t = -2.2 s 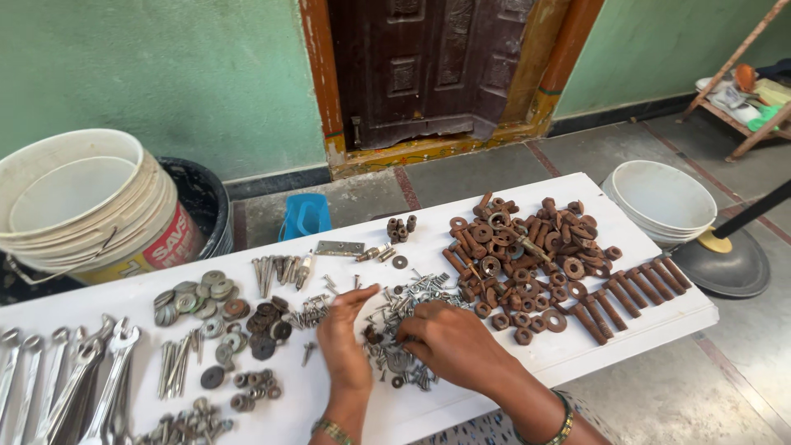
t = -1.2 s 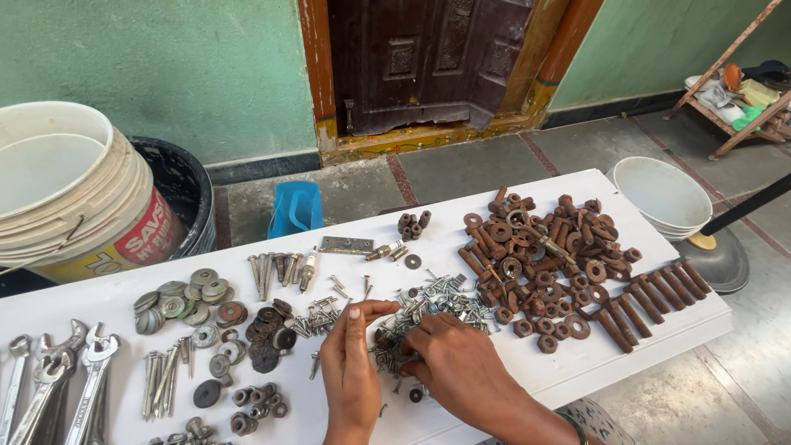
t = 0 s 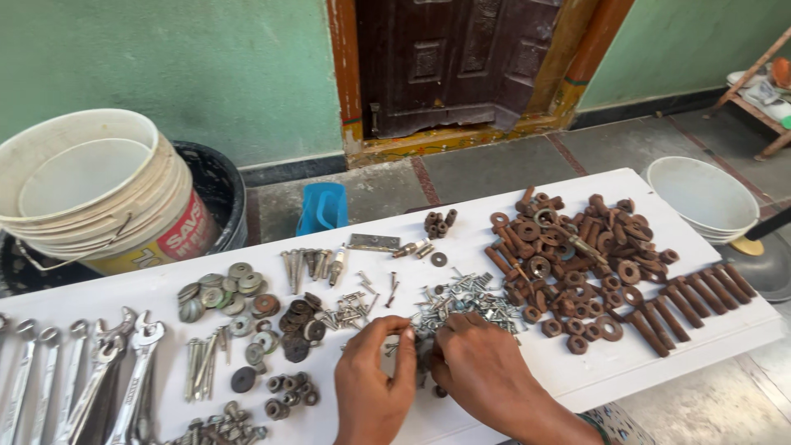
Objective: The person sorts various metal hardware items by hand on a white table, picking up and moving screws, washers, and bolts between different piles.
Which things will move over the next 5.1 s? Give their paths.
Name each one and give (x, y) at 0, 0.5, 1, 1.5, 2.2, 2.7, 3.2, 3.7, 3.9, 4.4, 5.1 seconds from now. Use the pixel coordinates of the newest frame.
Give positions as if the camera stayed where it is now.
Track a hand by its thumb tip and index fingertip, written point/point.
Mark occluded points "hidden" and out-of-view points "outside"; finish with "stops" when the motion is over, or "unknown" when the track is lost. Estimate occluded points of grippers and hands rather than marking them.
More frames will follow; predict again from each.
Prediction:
pile of small silver screws: (460, 309) (460, 309) (460, 309) (460, 309) (460, 309) (460, 309) (469, 326) (463, 335) (461, 341) (468, 341) (468, 341)
large grey washer: (391, 358) (390, 356) (407, 350) (237, 338) (219, 327) hidden hidden hidden hidden hidden hidden
left hand: (406, 336)/(401, 328) (406, 335)/(403, 324) (411, 334)/(417, 316) (254, 312)/(252, 296) (225, 326)/(221, 315) (420, 343)/(400, 310) (458, 349)/(411, 305) (462, 352)/(421, 305) (447, 338)/(417, 299) (412, 330)/(404, 304) (441, 333)/(430, 320)
right hand: (440, 366)/(449, 354) (442, 376)/(445, 351) (437, 337)/(441, 329) (431, 325)/(429, 316) (445, 303)/(443, 296) (492, 278)/(492, 269) (491, 292)/(485, 288) (451, 308)/(446, 281) (455, 315)/(445, 288) (489, 289)/(475, 280) (497, 288)/(488, 275)

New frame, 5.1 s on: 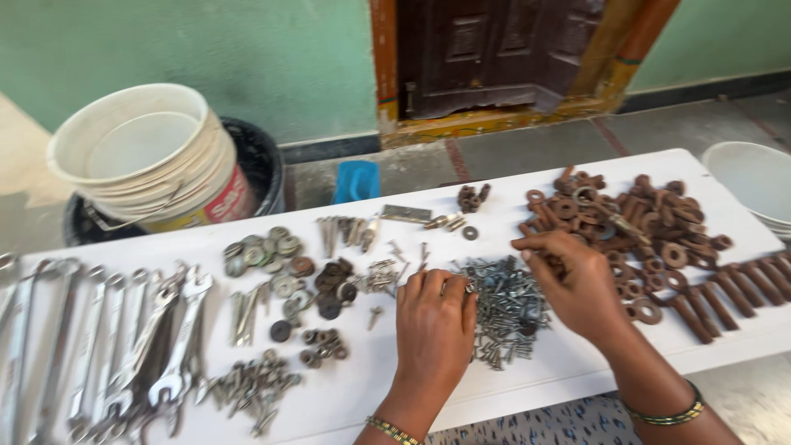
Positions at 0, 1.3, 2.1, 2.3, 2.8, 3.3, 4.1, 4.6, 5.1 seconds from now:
left hand: (468, 298)/(458, 286) (221, 380)/(221, 378) (445, 320)/(434, 300) (450, 319)/(437, 298) (470, 306)/(467, 297) (433, 291)/(428, 278) (444, 293)/(438, 286) (445, 291)/(438, 283) (450, 296)/(446, 282)
right hand: (528, 259)/(519, 247) (490, 257)/(481, 247) (543, 251)/(535, 239) (553, 259)/(544, 246) (497, 308)/(491, 290) (562, 255)/(554, 244) (512, 315)/(511, 314) (505, 310)/(510, 307) (500, 305)/(502, 296)

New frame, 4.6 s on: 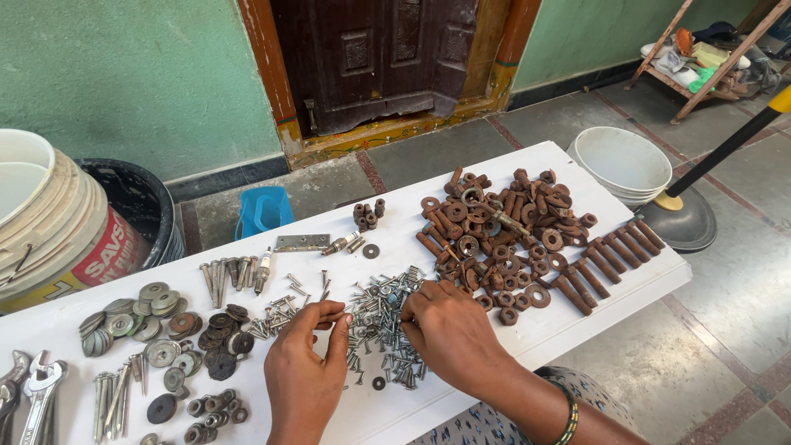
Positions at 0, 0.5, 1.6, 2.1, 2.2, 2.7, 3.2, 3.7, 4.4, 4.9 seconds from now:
short screw with washer: hidden hidden hidden hidden (386, 309) (370, 308) (363, 312) (330, 311) (222, 339) (236, 316)
left hand: (345, 320)/(337, 313) (352, 324)/(347, 310) (361, 327)/(356, 311) (363, 327)/(358, 312) (364, 327)/(359, 312) (369, 326)/(368, 307) (361, 321)/(367, 309) (339, 315)/(344, 312) (222, 348)/(218, 346) (260, 332)/(255, 328)
right hand: (410, 326)/(415, 322) (405, 322)/(407, 312) (399, 311)/(398, 306) (392, 324)/(399, 316) (392, 313)/(396, 308) (378, 316)/(371, 305) (374, 323)/(370, 313) (387, 349)/(391, 336) (376, 325)/(374, 316) (384, 306)/(386, 299)

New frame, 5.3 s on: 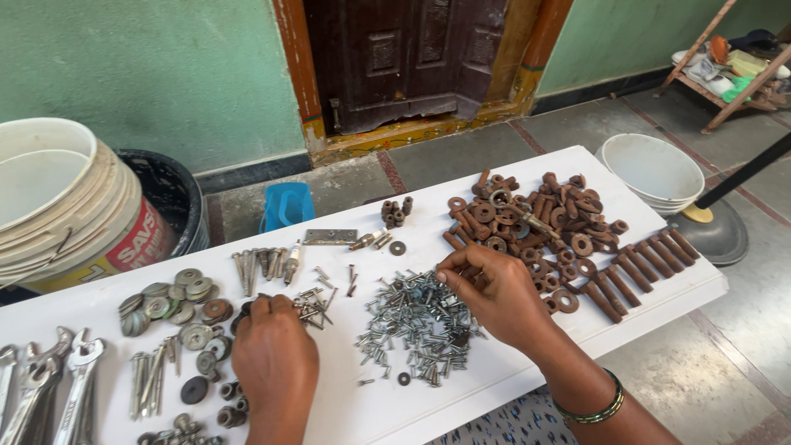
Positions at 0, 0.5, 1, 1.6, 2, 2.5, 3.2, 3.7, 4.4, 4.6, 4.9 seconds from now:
left hand: (284, 322)/(283, 316) (317, 312)/(306, 299) (375, 330)/(369, 310) (373, 328)/(370, 312) (374, 325)/(371, 310) (369, 326)/(366, 313) (353, 328)/(349, 314) (350, 327)/(347, 315) (370, 328)/(369, 316) (371, 324)/(371, 309) (362, 318)/(366, 307)
right hand: (442, 279)/(444, 273) (418, 305)/(410, 298) (404, 308)/(397, 298) (418, 307)/(413, 299) (406, 293)/(406, 289) (411, 300)/(412, 297) (405, 312)/(409, 302) (401, 304)/(404, 295) (384, 312)/(389, 302) (377, 314)/(381, 304) (372, 319)/(369, 309)

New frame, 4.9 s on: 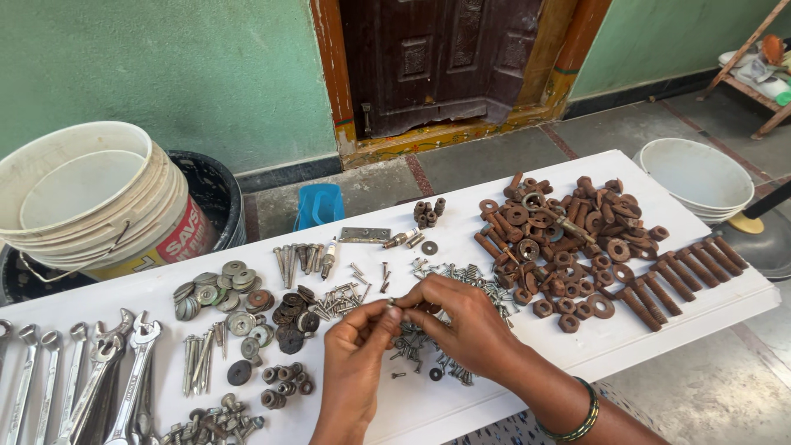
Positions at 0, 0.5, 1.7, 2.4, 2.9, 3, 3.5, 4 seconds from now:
pile of small silver screws: (442, 321) (442, 321) (444, 337) (469, 316) (456, 309) (455, 309) (462, 325) (462, 325)
small silver screw: (394, 304) (327, 300) hidden hidden hidden hidden hidden hidden
left hand: (396, 316)/(399, 305) (327, 308)/(316, 300) (363, 327)/(356, 311) (461, 328)/(419, 282) (437, 322)/(412, 285) stops
right hand: (408, 317)/(404, 306) (436, 283)/(432, 279) (433, 294)/(425, 279) (482, 283)/(470, 256) (455, 322)/(478, 282) (452, 325)/(476, 282) (473, 311)/(465, 290) (501, 302)/(502, 285)

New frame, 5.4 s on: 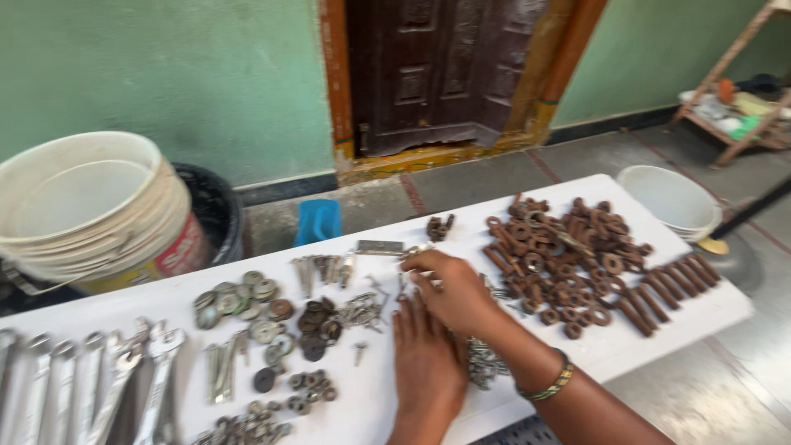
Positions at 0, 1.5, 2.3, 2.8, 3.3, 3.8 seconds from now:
pile of small silver screws: (477, 346) (449, 316) (453, 320) (458, 324) (463, 329) (469, 328)
left hand: (463, 331)/(431, 296) (425, 337)/(413, 301) (431, 335)/(419, 296) (432, 333)/(421, 295) (431, 330)/(419, 291) (428, 324)/(411, 286)
right hand: (411, 276)/(404, 265) (455, 317)/(464, 288) (457, 322)/(465, 287) (463, 326)/(472, 293) (482, 327)/(484, 297) (507, 297)/(498, 288)

